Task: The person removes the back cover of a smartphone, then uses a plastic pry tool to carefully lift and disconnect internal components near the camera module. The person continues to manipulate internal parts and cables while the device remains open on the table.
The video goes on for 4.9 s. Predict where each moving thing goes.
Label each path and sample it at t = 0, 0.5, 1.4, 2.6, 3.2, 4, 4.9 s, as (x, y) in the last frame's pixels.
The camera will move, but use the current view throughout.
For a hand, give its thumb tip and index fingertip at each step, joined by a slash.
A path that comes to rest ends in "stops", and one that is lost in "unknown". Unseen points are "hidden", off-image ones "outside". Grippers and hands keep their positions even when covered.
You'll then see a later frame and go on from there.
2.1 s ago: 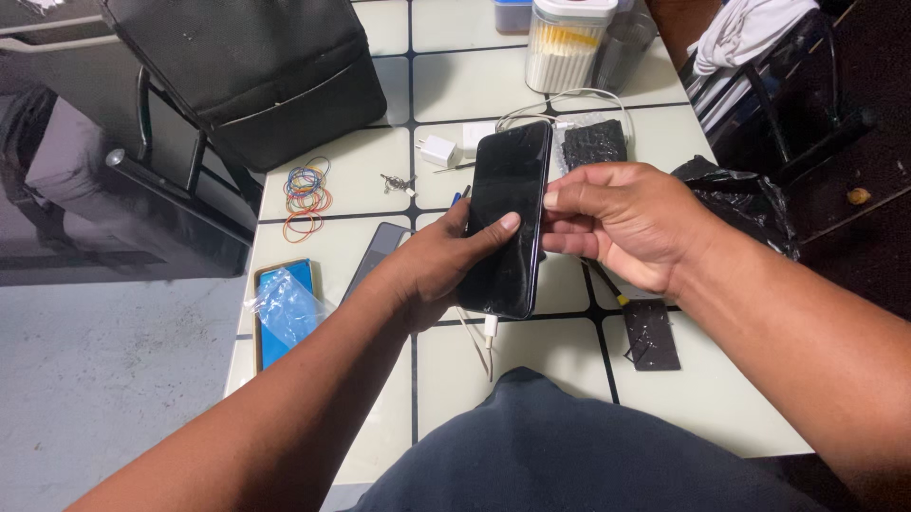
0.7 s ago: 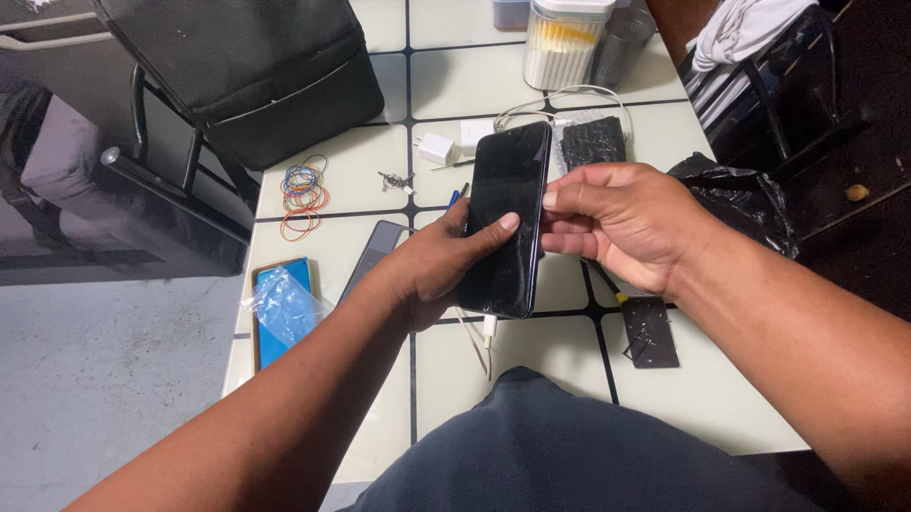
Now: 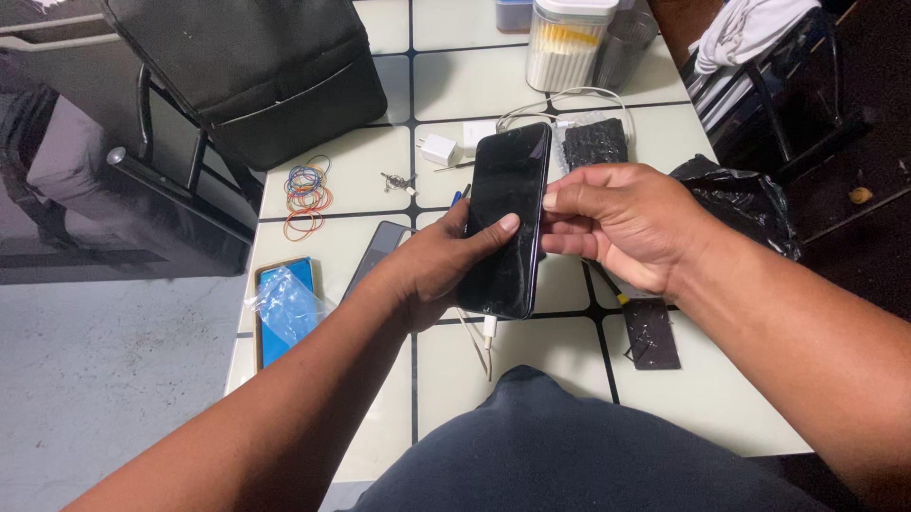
black smartphone with open back: (504, 220) (505, 219) (504, 220) (506, 219) (507, 216) (511, 217) (480, 217)
white charging cable: (569, 95) (569, 95) (569, 95) (569, 95) (569, 95) (569, 95) (519, 176)
left hand: (513, 218)/(508, 214) (515, 216)/(512, 213) (513, 220)/(500, 213) (515, 217)/(502, 213) (515, 216)/(502, 213) (518, 216)/(506, 214) (469, 218)/(467, 213)
right hand: (555, 189)/(549, 201) (554, 187)/(550, 202) (553, 189)/(548, 202) (556, 188)/(554, 199) (556, 185)/(553, 198) (562, 184)/(558, 198) (526, 275)/(534, 249)

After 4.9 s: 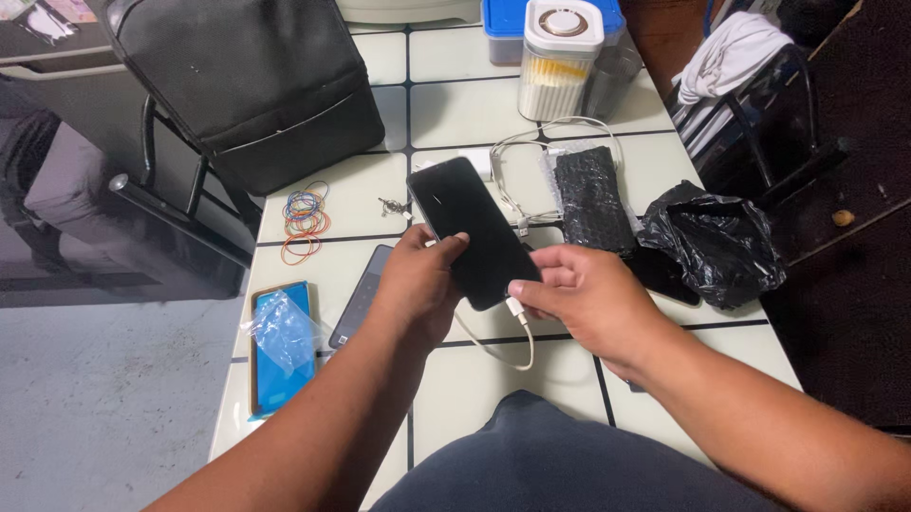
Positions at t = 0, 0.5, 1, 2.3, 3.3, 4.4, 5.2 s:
black smartphone with open back: (473, 232) (459, 211) (364, 227) (450, 288) (444, 302) (461, 308) (486, 282)
white charging cable: (510, 192) (505, 190) (503, 195) (519, 184) (507, 179) (519, 159) (519, 159)
black camera lens cover: hidden hidden (517, 280) (517, 280) (517, 280) (509, 285) (539, 175)
flat package wrapped in black plastic: (594, 199) (594, 199) (594, 199) (594, 199) (575, 210) (560, 223) (560, 223)
left hand: (461, 233)/(460, 228) (459, 225)/(441, 221) (344, 243)/(351, 232) (453, 288)/(474, 278) (445, 298)/(453, 294) (462, 306)/(466, 284) (478, 263)/(484, 262)
right hand: (518, 289)/(526, 263) (524, 276)/(519, 277) (550, 325)/(543, 331) (612, 141)/(626, 122) (578, 243)/(621, 214) (538, 305)/(513, 285) (554, 185)/(557, 156)

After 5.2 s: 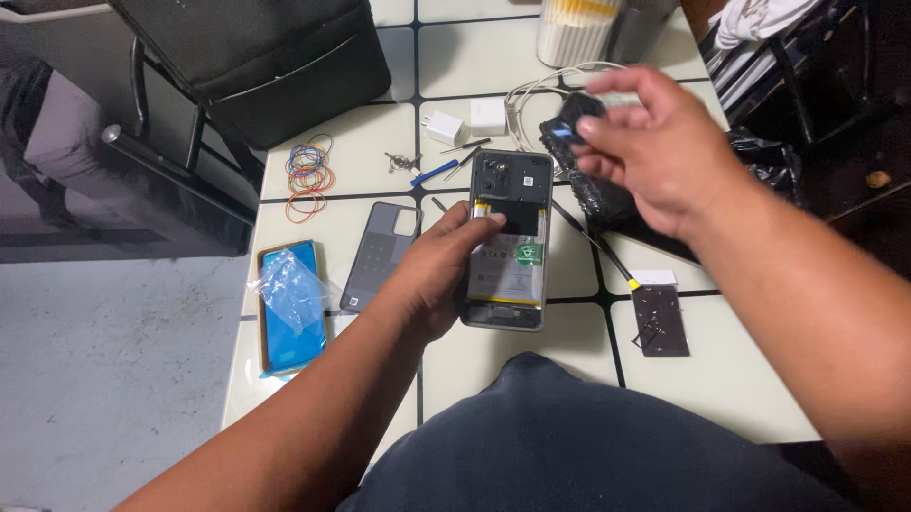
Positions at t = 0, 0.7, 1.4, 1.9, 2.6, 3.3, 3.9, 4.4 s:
black smartphone with open back: (508, 239) (520, 243) (520, 228) (520, 229) (527, 246) (538, 249) (539, 247) (535, 272)
black camera lens cover: (575, 118) (545, 157) (547, 147) (532, 180) (530, 168) (544, 167) (547, 172) (534, 204)
left hand: (501, 218)/(507, 217) (520, 208)/(515, 202) (516, 196)/(509, 184) (508, 188)/(506, 192) (526, 201)/(528, 201) (524, 194)/(537, 206) (540, 227)/(519, 197) (541, 247)/(517, 225)
right hand: (588, 132)/(593, 97) (555, 159)/(546, 113) (548, 165)/(547, 129) (539, 194)/(550, 193) (537, 190)/(542, 147) (540, 184)/(536, 148) (538, 206)/(551, 151) (529, 217)/(552, 208)

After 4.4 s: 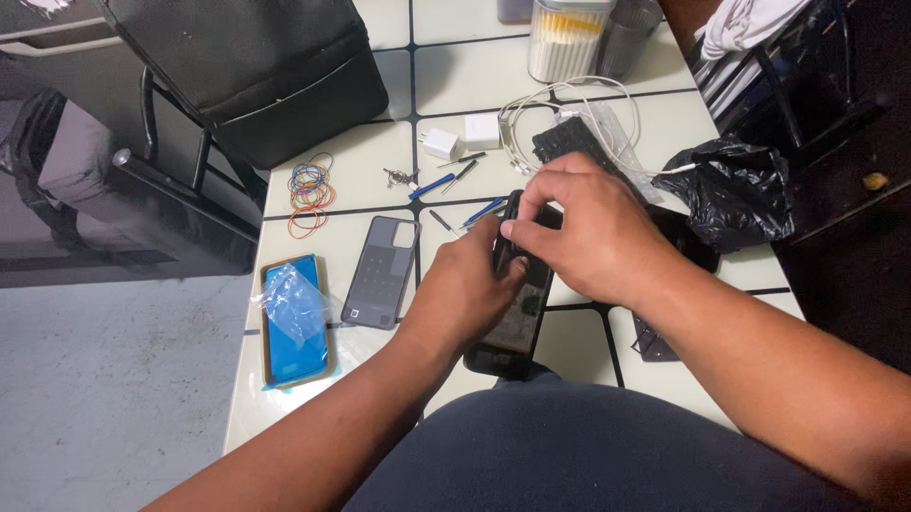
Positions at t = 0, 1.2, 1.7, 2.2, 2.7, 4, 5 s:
black smartphone with open back: (518, 284) (434, 254) (446, 295) (458, 305) (451, 309) (432, 321) (425, 324)
black camera lens cover: (512, 220) (557, 254) (542, 253) stops
dark magnetic screw mat: (651, 341) (651, 341) (651, 341) (641, 309) (588, 332) (510, 270) (514, 282)
black SIM card tray: (643, 344) (643, 344) (643, 344) (643, 344) (643, 344) (643, 344) (540, 290)
left hand: (523, 260)/(500, 239) (422, 228)/(420, 219) (440, 270)/(438, 261) (454, 279)/(452, 271) (445, 284)/(441, 275) (425, 295)/(425, 287) (418, 298)/(416, 290)
right hand: (510, 232)/(532, 222) (573, 245)/(576, 240) (646, 264)/(648, 256) (657, 316)/(667, 292) (603, 359)/(609, 327) (527, 289)/(527, 266) (541, 282)/(547, 276)

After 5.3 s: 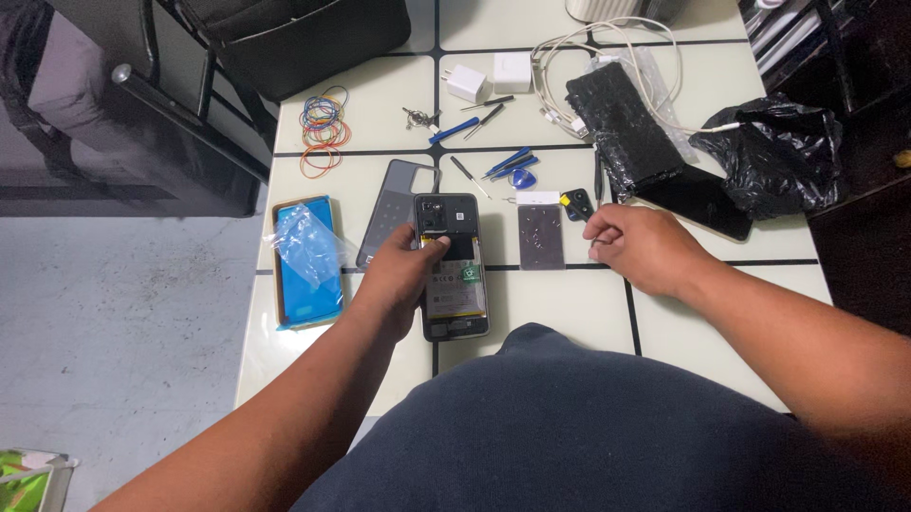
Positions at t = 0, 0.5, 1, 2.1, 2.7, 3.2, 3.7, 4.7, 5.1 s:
black smartphone with open back: (451, 266) (456, 271) (465, 268) (463, 282) (463, 282) (462, 282) (491, 255) (510, 256) (511, 264)
black screwdriver with yellow cap: (578, 212) (578, 212) (601, 222) (587, 222) (580, 199) (566, 208) (562, 169) (568, 176) (565, 189)
left hand: (444, 240)/(441, 232) (449, 245)/(446, 237) (464, 246)/(457, 232) (460, 272)/(449, 248) (459, 269)/(449, 248) (459, 272)/(448, 252) (489, 243)/(485, 221) (510, 248)/(493, 223) (514, 259)/(499, 229)
right hand: (593, 251)/(592, 240) (587, 248)/(588, 234) (625, 249)/(626, 230) (597, 239)/(601, 224) (568, 221)/(572, 209) (563, 221)/(572, 219) (540, 184)/(549, 190) (548, 190)/(562, 183) (551, 198)/(559, 187)

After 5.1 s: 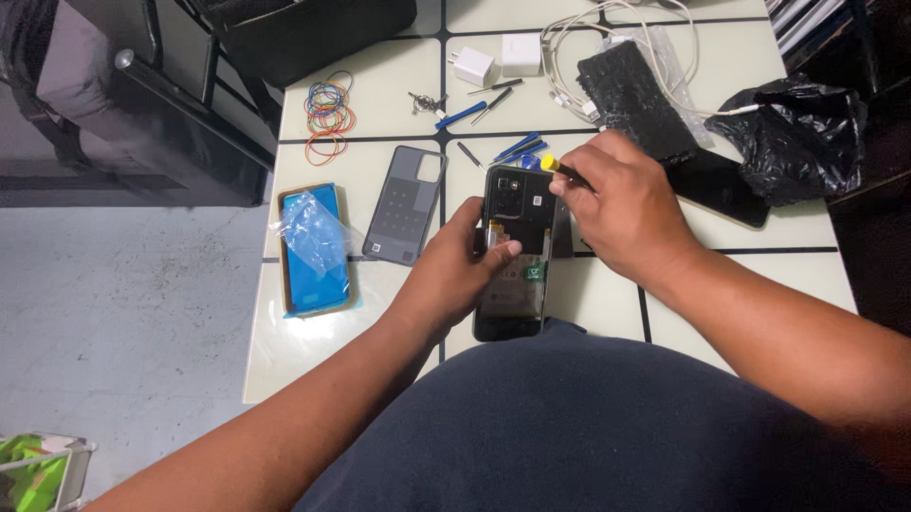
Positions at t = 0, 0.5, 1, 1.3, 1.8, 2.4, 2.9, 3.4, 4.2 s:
black smartphone with open back: (514, 253) (511, 246) (509, 245) (510, 243) (491, 241) (480, 258) (488, 264) (504, 257) (506, 247)
black screwdriver with yellow cap: (569, 174) (597, 144) (589, 134) (591, 131) (623, 155) hidden hidden hidden hidden
left hand: (517, 248)/(501, 217) (509, 242)/(498, 208) (507, 234)/(500, 203) (509, 230)/(505, 204) (484, 228)/(479, 208) (474, 244)/(469, 227) (484, 250)/(478, 232) (501, 242)/(499, 224) (507, 236)/(500, 204)
right hand: (555, 185)/(564, 173) (554, 175)/(554, 177) (547, 170)/(550, 172) (550, 164)/(552, 168) (598, 186)/(600, 182) (564, 214)/(568, 209) (576, 203)/(573, 206) (538, 176)/(531, 177) (533, 170)/(536, 157)

